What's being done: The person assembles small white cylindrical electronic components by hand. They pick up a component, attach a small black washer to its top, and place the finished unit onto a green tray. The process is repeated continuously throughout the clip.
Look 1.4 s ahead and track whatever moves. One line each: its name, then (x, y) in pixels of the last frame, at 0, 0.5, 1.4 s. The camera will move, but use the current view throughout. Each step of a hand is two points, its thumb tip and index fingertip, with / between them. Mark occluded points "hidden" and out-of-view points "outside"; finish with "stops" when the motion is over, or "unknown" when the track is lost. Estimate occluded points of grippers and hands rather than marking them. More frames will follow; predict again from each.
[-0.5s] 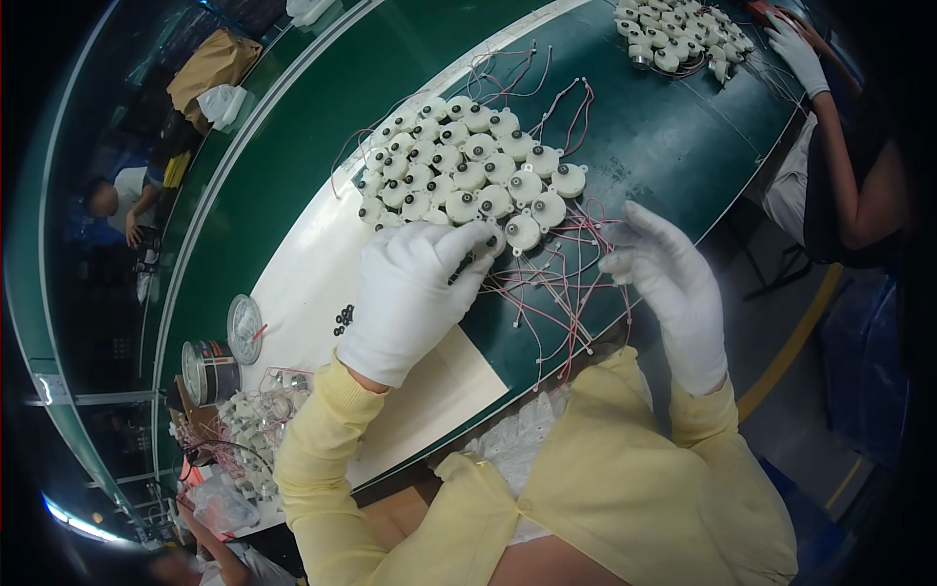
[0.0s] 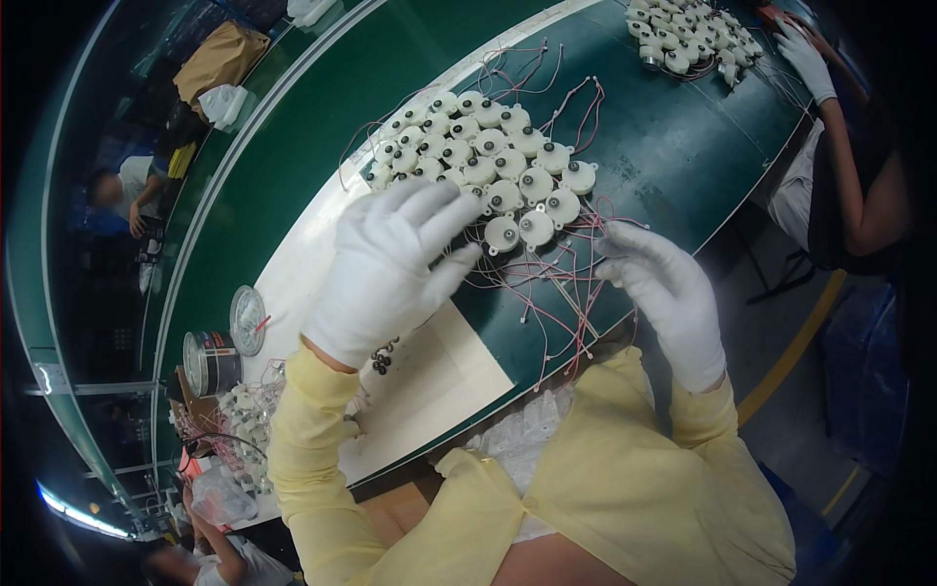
left hand: (465, 245)/(476, 206) (464, 259)/(474, 202) (396, 324)/(415, 255)
right hand: (619, 273)/(604, 226) (608, 265)/(593, 230) (593, 244)/(589, 228)

